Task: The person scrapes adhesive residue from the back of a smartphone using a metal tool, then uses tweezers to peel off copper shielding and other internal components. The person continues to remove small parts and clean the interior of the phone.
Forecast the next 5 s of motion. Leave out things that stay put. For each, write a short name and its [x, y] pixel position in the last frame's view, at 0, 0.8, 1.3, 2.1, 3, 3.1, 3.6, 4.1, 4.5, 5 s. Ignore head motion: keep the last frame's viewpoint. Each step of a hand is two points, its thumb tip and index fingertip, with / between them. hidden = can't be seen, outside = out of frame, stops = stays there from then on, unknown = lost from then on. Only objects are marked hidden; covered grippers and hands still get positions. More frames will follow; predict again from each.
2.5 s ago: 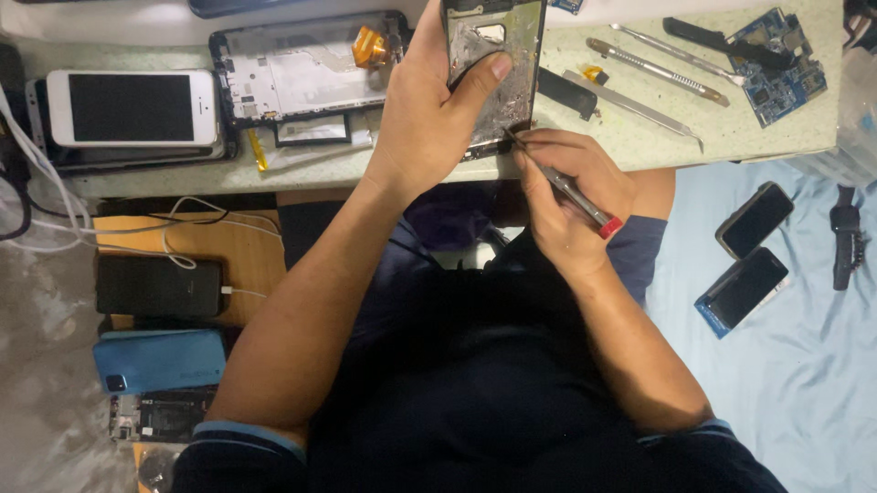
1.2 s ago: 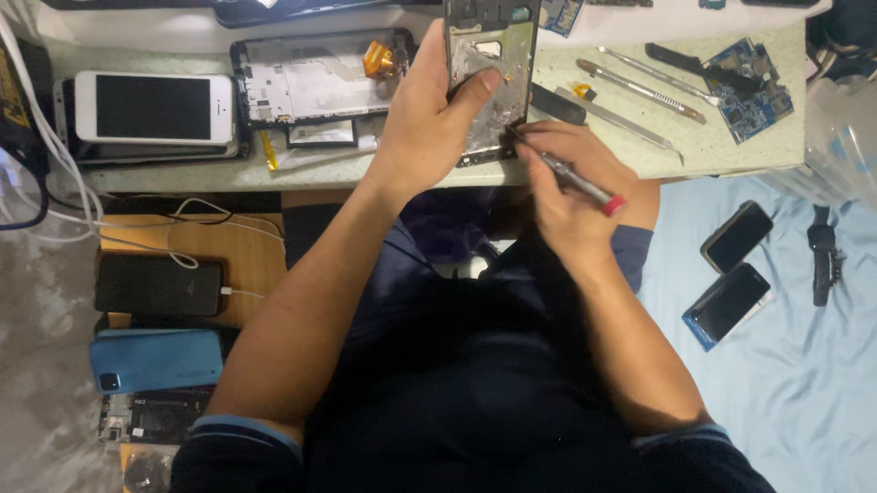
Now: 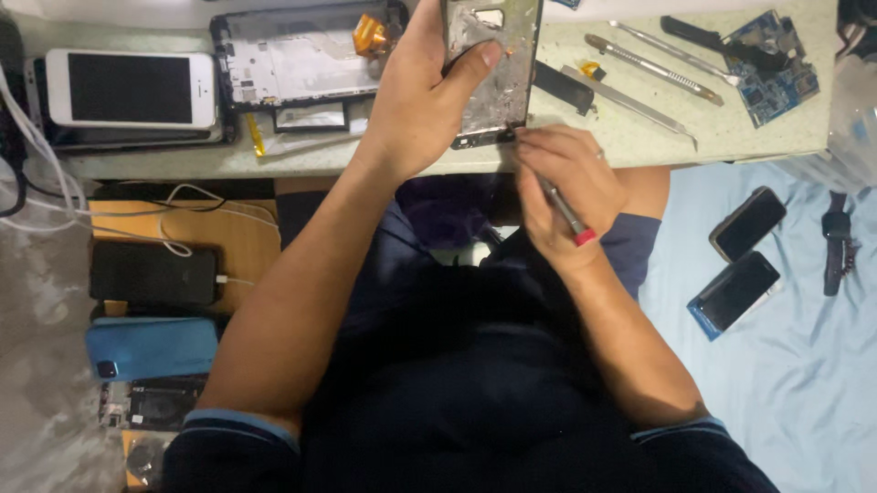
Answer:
red-capped screwdriver: [559, 201] [552, 208] [555, 201] [549, 197] [562, 179] [565, 169] [571, 170] [573, 171] [570, 177] [568, 183]
right hand: [525, 157]/[532, 148] [513, 162]/[521, 156] [522, 149]/[528, 145] [522, 147]/[526, 138] [519, 141]/[529, 133] [521, 135]/[531, 127] [525, 142]/[532, 133] stops

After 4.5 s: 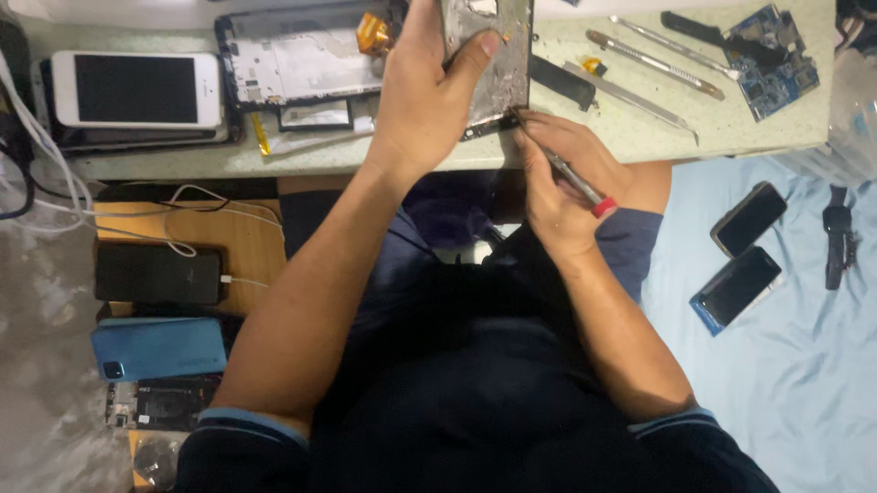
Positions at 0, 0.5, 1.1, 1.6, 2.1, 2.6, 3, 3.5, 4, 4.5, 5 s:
opened smartphone chassis: [488, 44] [487, 44] [485, 45] [486, 35] [482, 45] [490, 88] [479, 112] [479, 107] [482, 124] [467, 162] [473, 167]
red-capped screwdriver: [567, 170] [565, 176] [568, 171] [564, 166] [670, 126] [635, 102] [621, 98] [630, 83] [625, 73] [680, 2] [648, 72]
left hand: [491, 40]/outside [491, 40]/outside [492, 37]/outside [491, 30]/outside [484, 47]/[475, 0] [467, 98]/[447, 54] [460, 128]/[434, 79] [442, 120]/[425, 83] [483, 162]/[407, 35] [444, 202]/[431, 134] [458, 201]/[438, 138]
right hand: [523, 136]/[531, 129] [525, 141]/[531, 132] [529, 146]/[532, 135] [530, 141]/[536, 131] [629, 103]/[611, 105] [573, 122]/[567, 100] [553, 129]/[559, 117] [567, 111]/[555, 86] [564, 109]/[559, 90] [664, 52]/[659, 21] [657, 88]/[660, 62]

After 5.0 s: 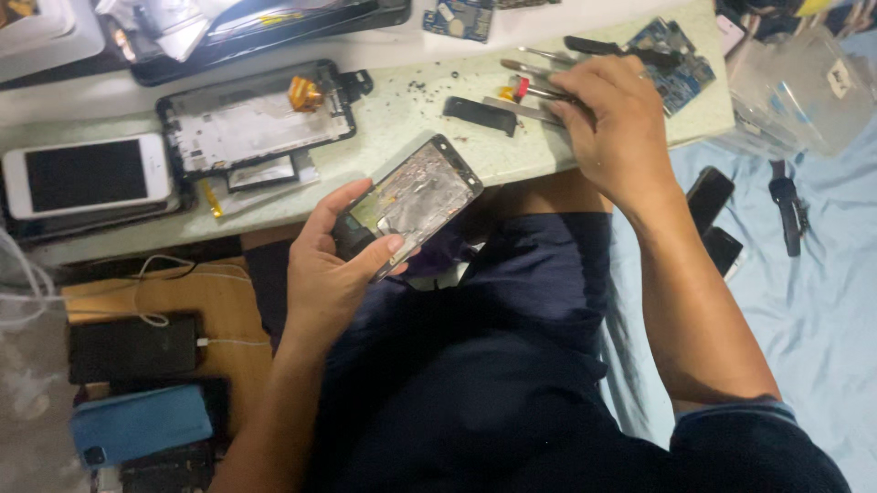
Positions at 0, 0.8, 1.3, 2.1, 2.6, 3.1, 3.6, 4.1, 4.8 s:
opened smartphone chassis: [410, 205] [420, 200] [424, 204] [409, 201] [419, 214] [407, 216] [391, 221] [356, 228] [388, 223]
red-capped screwdriver: [555, 96] [547, 126] stops
ribbed metal craft knife: [555, 75] [577, 65] [576, 54] [611, 62] [604, 93] [532, 96] [525, 116] stops
slim metal spudger: [551, 56] [551, 56] [551, 56] [551, 56] [551, 56] [551, 56] [532, 72] [438, 157] [424, 86]
black plastic phone end cover: [480, 115] [480, 115] [480, 115] [480, 115] [480, 115] [480, 115] [480, 115] [440, 132] [457, 125]
left hand: [400, 239]/[373, 184] [412, 235]/[383, 180] [398, 234]/[386, 186] [404, 246]/[373, 201] [393, 239]/[384, 227] [384, 245]/[379, 226] [388, 251]/[379, 220] [362, 260]/[352, 212] [384, 239]/[390, 213]
right hand: [564, 109]/[559, 88] [575, 78]/[580, 70] [594, 74]/[607, 66] [634, 47]/[642, 55] [606, 92]/[623, 80] [561, 111]/[560, 98] [575, 91]/[569, 77] [475, 154]/[473, 162] [471, 107]/[485, 111]

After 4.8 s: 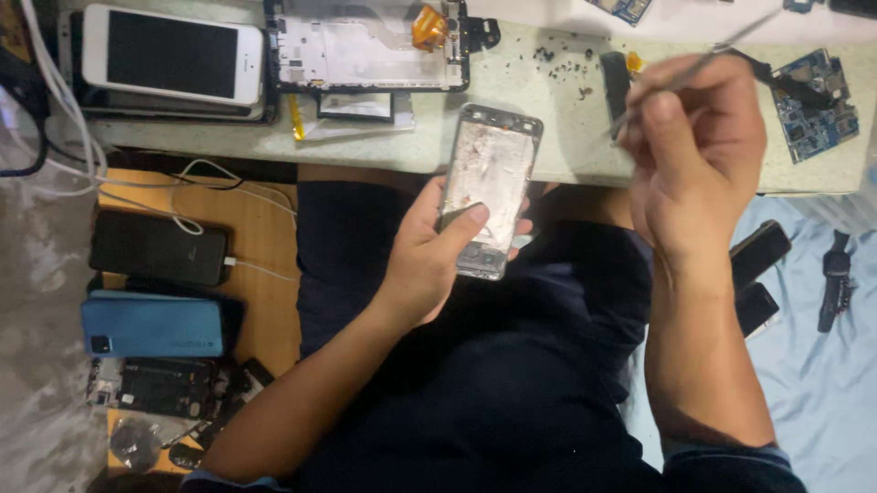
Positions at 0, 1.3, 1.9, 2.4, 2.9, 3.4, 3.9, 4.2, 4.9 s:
opened smartphone chassis: [489, 189] [530, 207] [525, 202] [535, 211] [523, 200] [525, 197] [519, 199] [520, 200] [528, 198]
slim metal spudger: [692, 71] [599, 325] [587, 326] [595, 295] [595, 305] [607, 290] [606, 267] [614, 270] [609, 283]
left hand: [482, 207]/[492, 177] [518, 253]/[531, 200] [521, 244]/[529, 201] [529, 253]/[532, 210] [524, 244]/[527, 198] [524, 248]/[528, 193] [518, 248]/[517, 203] [520, 244]/[516, 204] [528, 224]/[520, 195]
right hand: [657, 90]/[668, 99] [564, 288]/[590, 290] [556, 287]/[577, 292] [565, 263]/[586, 266] [560, 264]/[579, 270] [566, 249]/[587, 255] [566, 229]/[587, 237] [566, 230]/[585, 236] [577, 248]/[592, 247]

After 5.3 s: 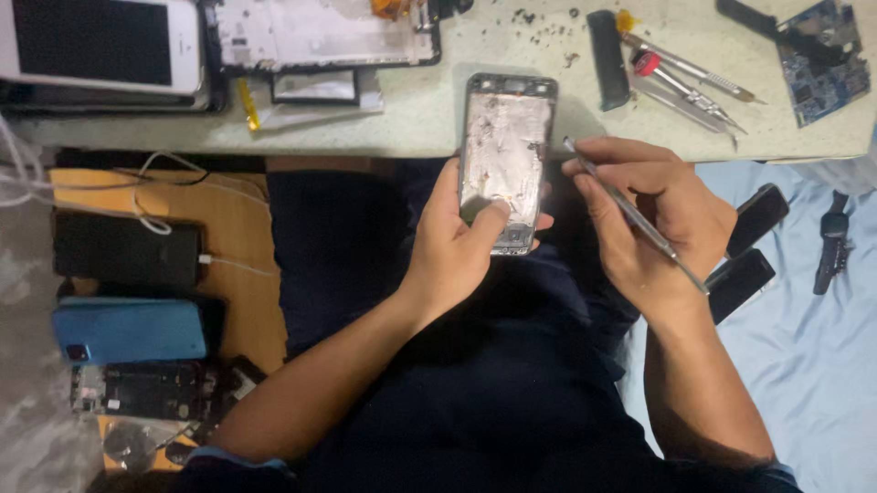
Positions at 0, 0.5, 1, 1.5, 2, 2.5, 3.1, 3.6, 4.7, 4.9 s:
opened smartphone chassis: [506, 164] [511, 157] [517, 163] [508, 169] [505, 165] [498, 166] [492, 165] [487, 165] [479, 164] [477, 164]
slim metal spudger: [636, 216] [535, 234] [555, 226] [612, 105] [649, 79] [655, 172] [583, 210] [585, 205] [577, 202] [576, 202]
small copper foil strip: hidden hidden [522, 177] [559, 59] [576, 19] stops
right hand: [586, 174]/[603, 173] [523, 200]/[520, 178] [532, 182]/[528, 154] [609, 53]/[612, 42] [639, 30]/[634, 12] [612, 111]/[610, 107] [539, 176]/[545, 159] [538, 168]/[544, 152] [530, 169]/[535, 154] [531, 173]/[532, 159]

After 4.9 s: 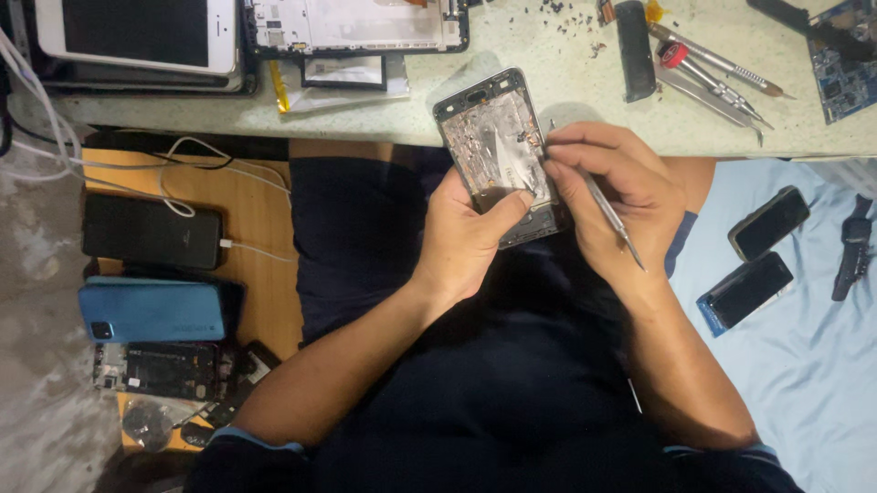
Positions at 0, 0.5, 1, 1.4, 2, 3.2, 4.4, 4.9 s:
opened smartphone chassis: [499, 157] [497, 152] [509, 152] [502, 143] [516, 156] [513, 157] [477, 120] [507, 129]
slim metal spudger: [599, 196] [572, 220] [563, 225] [584, 212] [574, 200] [596, 181] [654, 257] [675, 48]
large copper foil strip: [504, 163] [519, 155] [521, 155] [533, 129] [550, 134] [547, 147] [594, 203] [598, 42]
left hand: [529, 196]/[518, 158] [520, 184]/[518, 156] [524, 187]/[511, 154] [517, 181]/[520, 151] [526, 194]/[522, 158] [530, 149]/[527, 134] [488, 111]/[501, 86] [495, 118]/[510, 89]
right hand: [554, 166]/[556, 152] [538, 193]/[549, 179] [545, 185]/[556, 176] [557, 168]/[572, 161] [553, 139]/[570, 142] [574, 106]/[574, 129] [644, 191]/[650, 208] [628, 9]/[653, 10]

